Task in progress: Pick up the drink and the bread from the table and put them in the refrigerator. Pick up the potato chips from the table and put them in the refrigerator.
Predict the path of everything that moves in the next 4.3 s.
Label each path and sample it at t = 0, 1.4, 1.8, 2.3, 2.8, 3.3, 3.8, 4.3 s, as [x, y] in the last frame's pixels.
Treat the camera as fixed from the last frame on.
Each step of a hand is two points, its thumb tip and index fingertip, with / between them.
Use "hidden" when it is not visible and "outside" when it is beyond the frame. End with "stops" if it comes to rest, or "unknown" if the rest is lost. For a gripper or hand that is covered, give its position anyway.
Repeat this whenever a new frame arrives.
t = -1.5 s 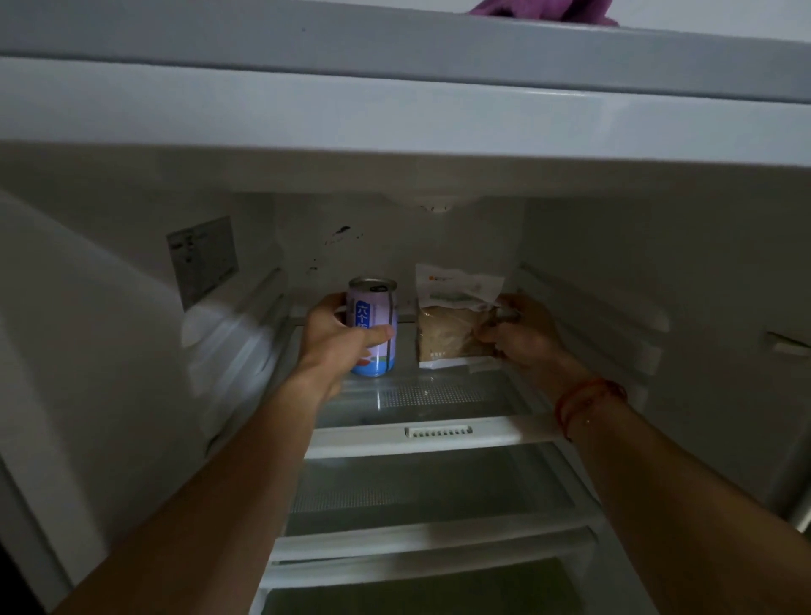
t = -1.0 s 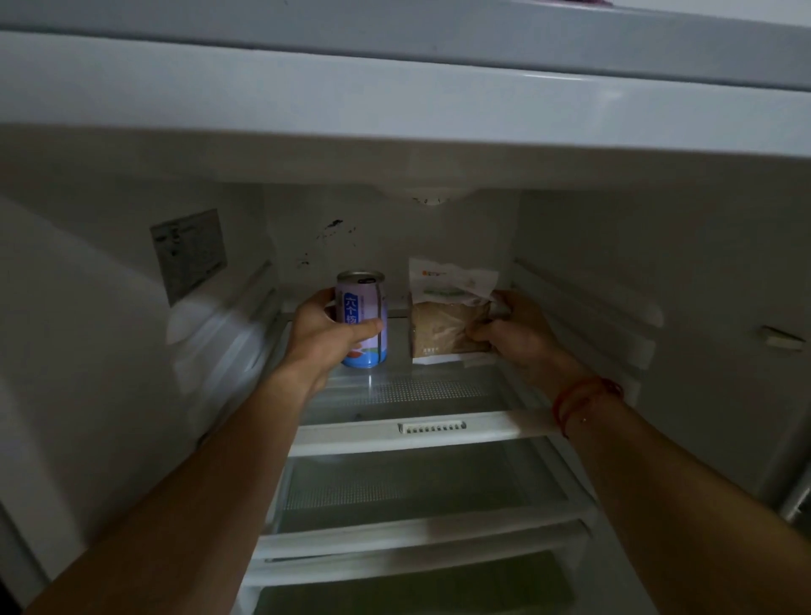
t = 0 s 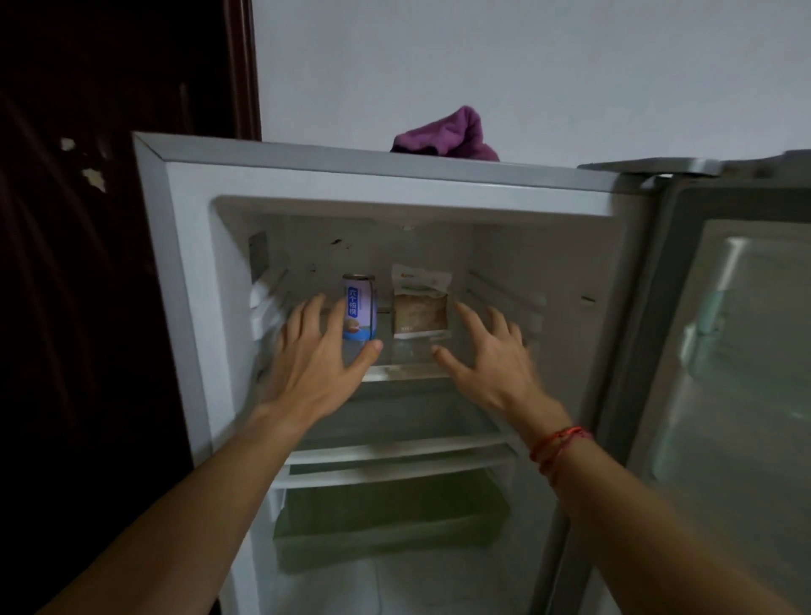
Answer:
left hand: [377, 339]/[340, 305] outside unknown
right hand: [434, 344]/[458, 299] outside unknown

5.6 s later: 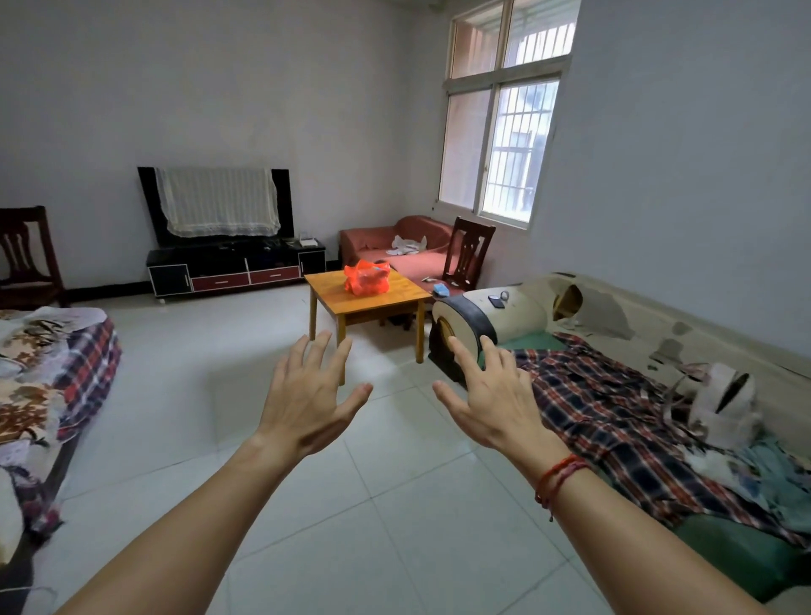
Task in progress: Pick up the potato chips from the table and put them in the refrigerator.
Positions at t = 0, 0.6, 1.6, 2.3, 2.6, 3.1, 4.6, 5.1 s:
left hand: [367, 382]/[345, 340] [408, 292]/[389, 277] [390, 245]/[381, 241] [390, 230]/[381, 228] [383, 231]/[375, 230] [369, 239]/[362, 237] [371, 271]/[368, 274] [369, 267]/[367, 269]
right hand: [438, 377]/[454, 332] [448, 295]/[455, 275] [413, 249]/[418, 239] [404, 236]/[406, 228] [396, 236]/[398, 229] [381, 240]/[383, 235] [374, 264]/[378, 272] [374, 266]/[375, 268]

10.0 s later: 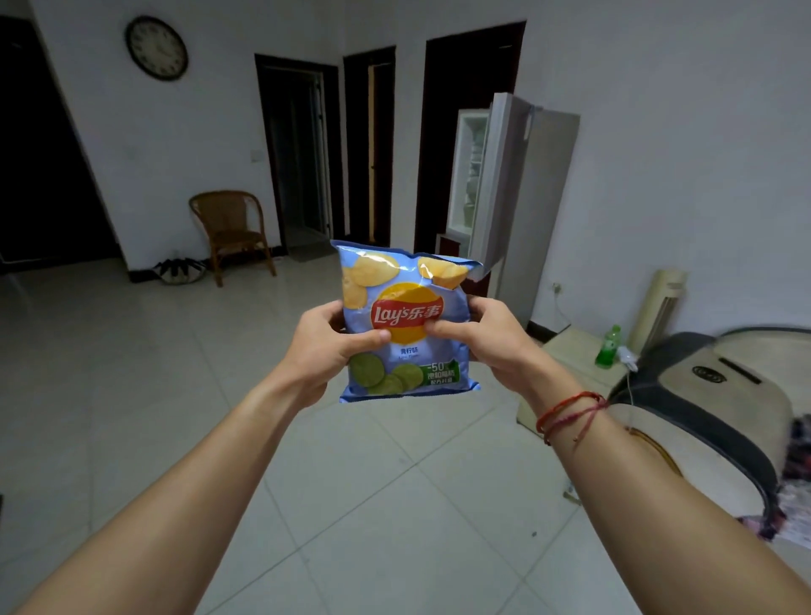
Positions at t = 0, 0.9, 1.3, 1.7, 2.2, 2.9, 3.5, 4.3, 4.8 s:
blue Lay's potato chip bag: [407, 325] [362, 223] [355, 201] [368, 190] [379, 181] [400, 175] [448, 174] [463, 177] [453, 172]
left hand: [392, 335]/[384, 311] [354, 229]/[350, 220] [348, 204]/[345, 197] [362, 192]/[360, 186] [374, 183]/[373, 178] [395, 177]/[397, 174] [444, 175]/[447, 171] [461, 180]/[468, 177] [451, 171]/[460, 171]
right hand: [425, 326]/[431, 311] [371, 225]/[374, 221] [361, 201]/[364, 198] [373, 190]/[375, 188] [384, 181]/[385, 179] [403, 177]/[405, 175] [450, 176]/[454, 174] [462, 180]/[467, 178] [451, 175]/[457, 174]

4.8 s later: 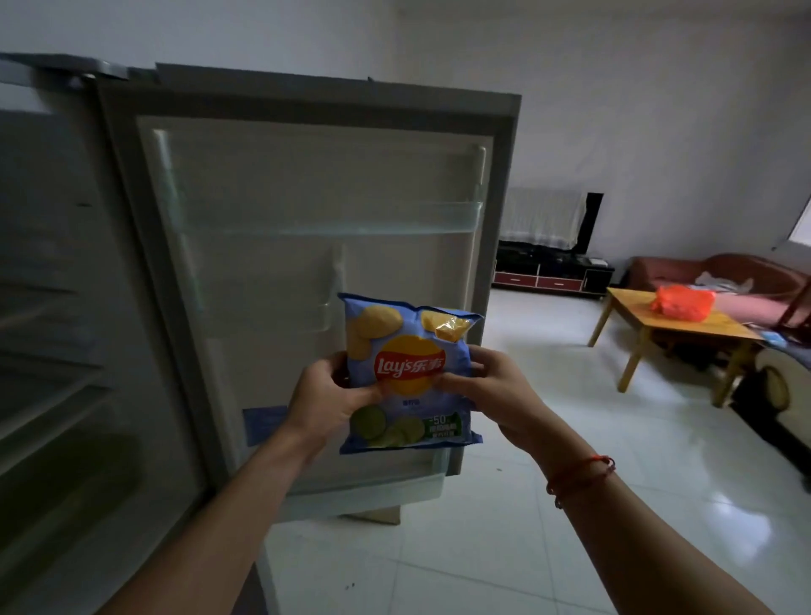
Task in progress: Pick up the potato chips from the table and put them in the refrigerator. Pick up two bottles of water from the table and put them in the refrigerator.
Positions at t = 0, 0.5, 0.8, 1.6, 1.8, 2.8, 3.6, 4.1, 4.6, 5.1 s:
blue Lay's potato chip bag: [409, 375] [417, 333] [416, 293] [406, 303] [407, 304] [424, 303] [424, 303] [424, 303] hidden hidden
left hand: [397, 388]/[381, 361] [400, 338]/[388, 320] [402, 291]/[389, 279] [394, 311]/[379, 295] [395, 313]/[380, 297] [398, 343]/[356, 310] [522, 350]/[488, 305] [679, 405]/[650, 352] outside/[787, 385] outside
right hand: [435, 378]/[434, 357] [444, 329]/[446, 312] [438, 283]/[438, 273] [426, 305]/[438, 294] [427, 306]/[437, 294] [459, 337]/[474, 285] [579, 351]/[599, 302] [792, 440]/outside outside outside

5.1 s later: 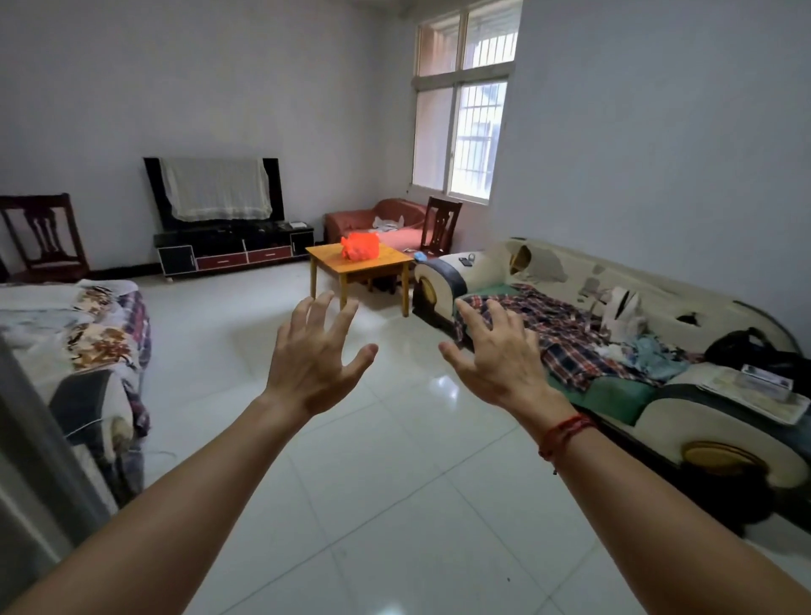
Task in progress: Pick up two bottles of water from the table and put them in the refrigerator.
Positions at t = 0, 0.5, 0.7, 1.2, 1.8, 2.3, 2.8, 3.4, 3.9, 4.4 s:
left hand: [371, 345]/[351, 306] [361, 313]/[347, 290] [357, 288]/[345, 273] [369, 250]/[360, 241] [383, 225]/[374, 219] [371, 220]/[365, 215] [370, 214]/[364, 211] [373, 203]/[368, 202] [366, 209]/[360, 209] [358, 214]/[353, 216]
right hand: [443, 338]/[462, 296] [410, 312]/[422, 285] [399, 288]/[410, 265] [398, 254]/[407, 237] [405, 228]/[411, 217] [390, 222]/[394, 214] [386, 216]/[390, 209] [385, 208]/[387, 203] [376, 210]/[378, 205] [368, 215]/[370, 212]

